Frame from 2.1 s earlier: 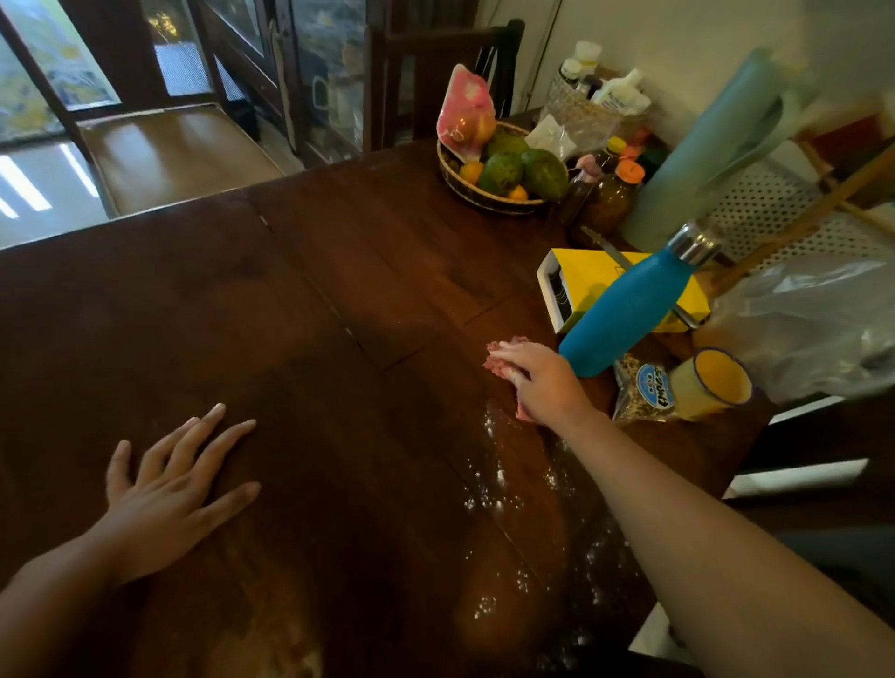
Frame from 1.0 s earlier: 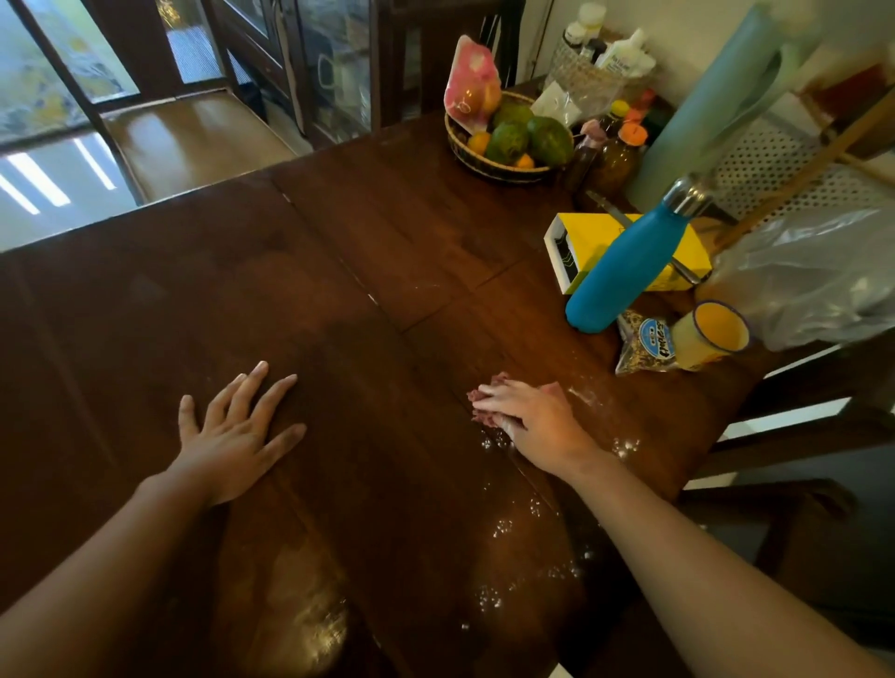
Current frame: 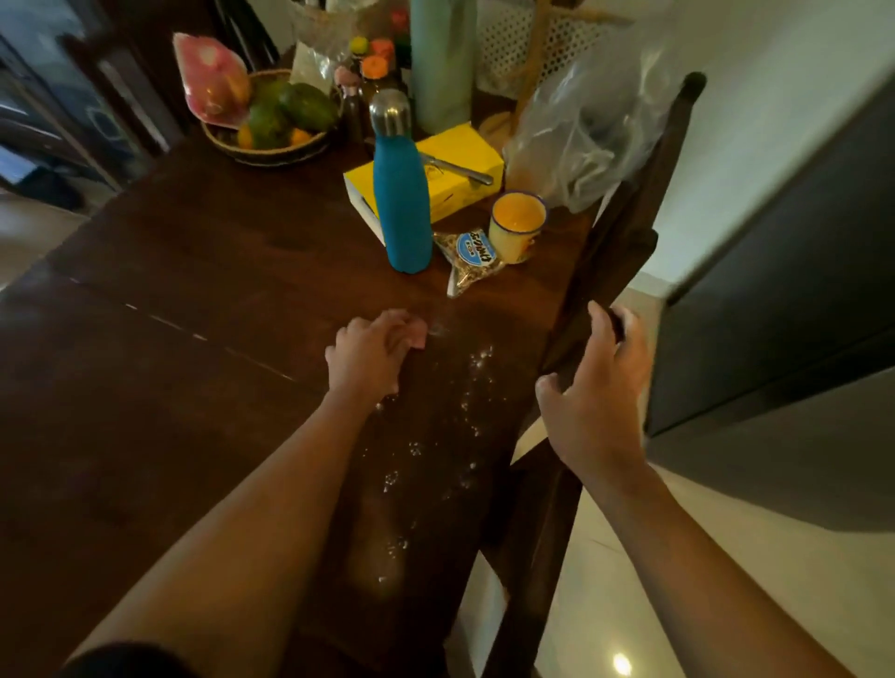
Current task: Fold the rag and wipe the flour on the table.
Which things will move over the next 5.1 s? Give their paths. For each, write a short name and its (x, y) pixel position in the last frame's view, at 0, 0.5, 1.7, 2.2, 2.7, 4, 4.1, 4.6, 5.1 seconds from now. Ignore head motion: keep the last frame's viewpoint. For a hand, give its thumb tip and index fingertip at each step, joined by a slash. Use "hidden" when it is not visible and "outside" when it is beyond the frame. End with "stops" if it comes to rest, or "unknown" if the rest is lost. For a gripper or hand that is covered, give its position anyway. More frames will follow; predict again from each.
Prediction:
pink rag: (406, 334) (447, 351) (485, 353) (436, 322) (479, 347) (446, 340) (419, 336) (364, 405) (377, 416)
left hand: (406, 338)/(404, 313) (433, 369)/(454, 352) (497, 373)/(500, 357) (443, 325)/(442, 310) (476, 359)/(493, 346) (439, 346)/(452, 343) (414, 340)/(429, 332) (358, 406)/(378, 397) (363, 455)/(381, 411)
right hand: (547, 371)/(594, 306) (548, 372)/(605, 296) (561, 362)/(606, 293) (560, 363)/(603, 292) (562, 360)/(602, 289) (562, 358)/(596, 286) (563, 358)/(597, 288) (543, 377)/(543, 325) (545, 372)/(533, 347)

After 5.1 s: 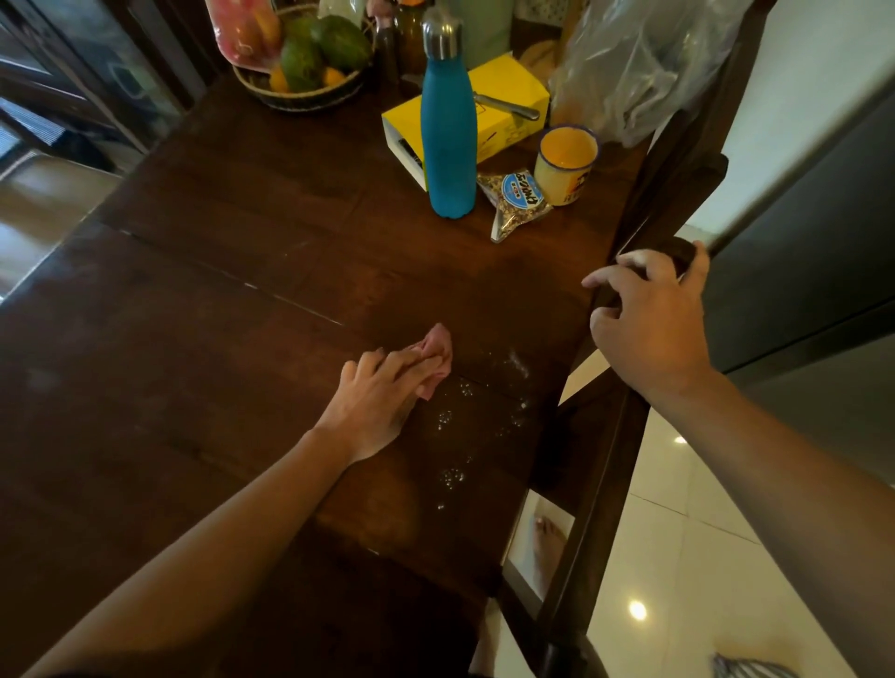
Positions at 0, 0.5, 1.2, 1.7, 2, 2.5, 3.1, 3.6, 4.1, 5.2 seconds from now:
pink rag: (429, 358) (408, 375) (472, 373) (444, 477) (478, 399) (457, 502) (500, 326) (464, 458) (430, 544) (237, 538)
left hand: (417, 395)/(433, 353) (399, 400)/(409, 366) (465, 397)/(482, 373) (429, 513)/(450, 479) (471, 419)/(483, 396) (441, 545)/(466, 503) (496, 340)/(507, 318) (443, 462)/(476, 461) (406, 571)/(446, 569) (227, 574)/(239, 530)
right hand: (605, 308)/(591, 284) (606, 306)/(593, 281) (601, 312)/(567, 316) (589, 388)/(580, 339) (592, 412)/(658, 341) (577, 439)/(654, 363) (580, 454)/(645, 368) (583, 451)/(642, 365) (581, 454)/(617, 365) (456, 493)/(431, 459)

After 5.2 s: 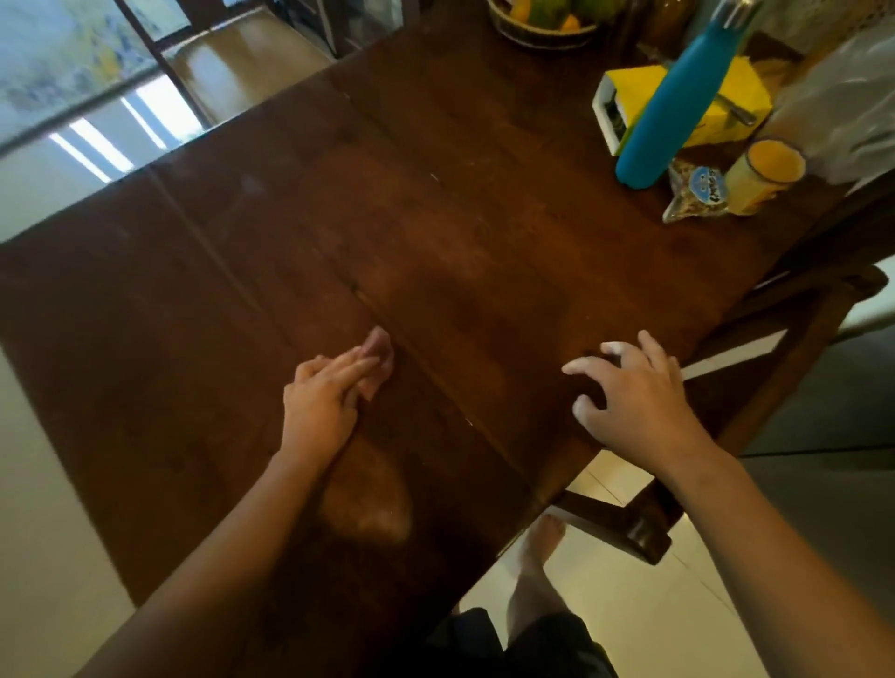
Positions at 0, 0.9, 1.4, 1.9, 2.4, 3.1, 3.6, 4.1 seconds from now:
pink rag: (372, 362) (437, 411) (505, 459) (500, 278) (498, 242) (414, 205) (426, 194) (344, 304)
left hand: (355, 385)/(376, 357) (421, 440)/(447, 415) (476, 477)/(519, 452) (504, 270)/(493, 237) (385, 287)/(387, 264) (384, 290)/(385, 269) (378, 282)/(378, 260) (180, 431)/(167, 418)
right hand: (577, 396)/(563, 363) (527, 388)/(508, 365) (536, 381)/(521, 357) (517, 348)/(521, 300) (480, 268)/(489, 241) (430, 230)/(410, 214) (427, 208)/(416, 183) (376, 314)/(340, 306)

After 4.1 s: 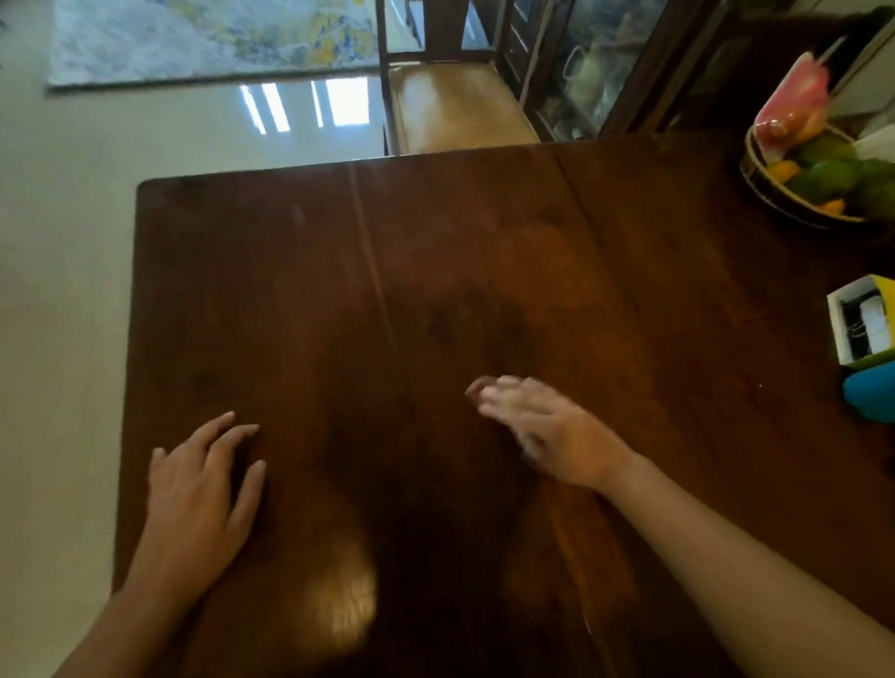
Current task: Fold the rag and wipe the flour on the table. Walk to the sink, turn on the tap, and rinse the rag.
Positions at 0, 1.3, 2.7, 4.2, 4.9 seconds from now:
pink rag: (489, 397) (409, 670) outside hidden hidden
left hand: (258, 461)/(248, 433) outside outside unknown
right hand: (521, 426)/(485, 398) outside/(401, 667) outside unknown

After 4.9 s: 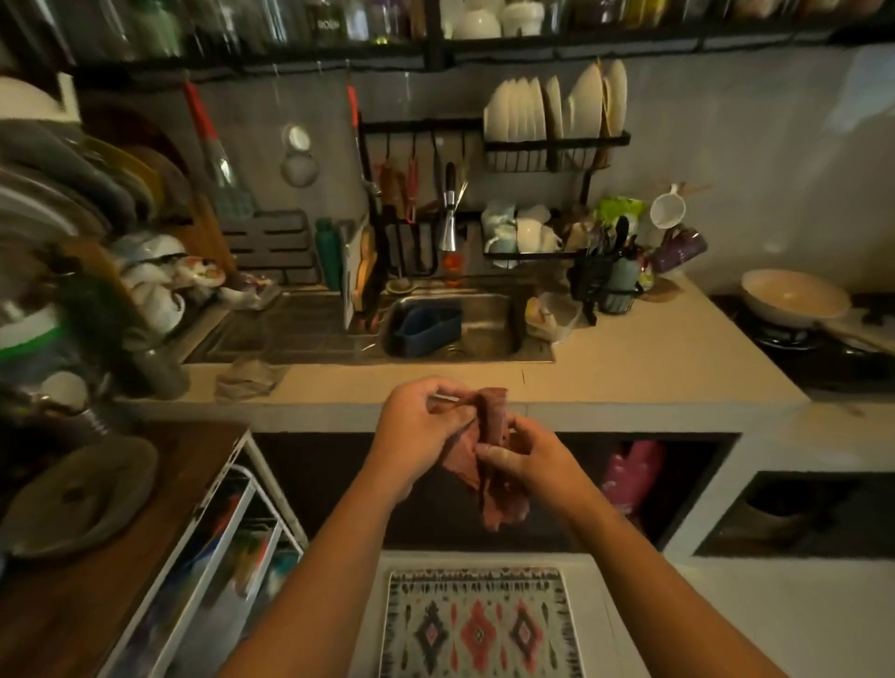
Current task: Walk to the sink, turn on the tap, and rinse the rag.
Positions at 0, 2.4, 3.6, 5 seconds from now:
pink rag: (485, 454) (450, 286) (445, 293) (450, 294)
chrome tap lever: (460, 196) (462, 221) (457, 207) (457, 207)
left hand: (471, 405)/(475, 392) (461, 248)/(468, 255) (445, 283)/(451, 278) (455, 283)/(453, 287)
right hand: (478, 448)/(479, 430) (451, 280)/(451, 278) (451, 287)/(453, 284) (451, 295)/(448, 290)

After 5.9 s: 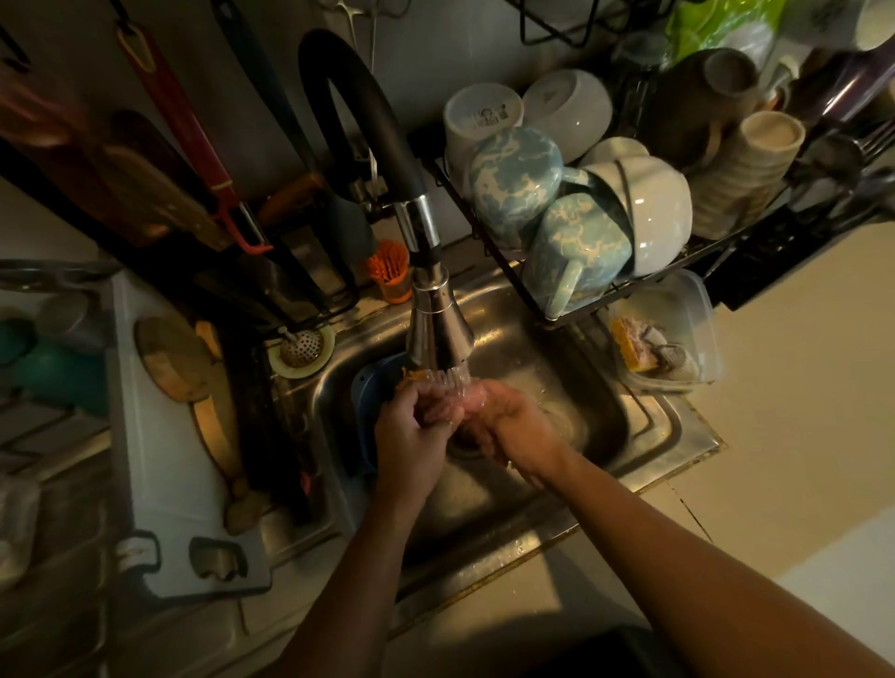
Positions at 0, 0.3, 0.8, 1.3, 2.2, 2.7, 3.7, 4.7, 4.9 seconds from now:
left hand: (458, 411)/(451, 385) (455, 406)/(447, 388) (459, 425)/(456, 402) (458, 410)/(453, 392) (438, 414)/(444, 395) (454, 411)/(452, 387) (464, 394)/(466, 376) (456, 388)/(458, 373) (449, 399)/(459, 378)
right hand: (470, 402)/(457, 407) (478, 394)/(460, 388) (465, 388)/(447, 387) (461, 399)/(452, 397) (459, 396)/(449, 404) (464, 406)/(463, 410) (470, 410)/(483, 407) (462, 396)/(446, 389) (459, 398)/(447, 392)

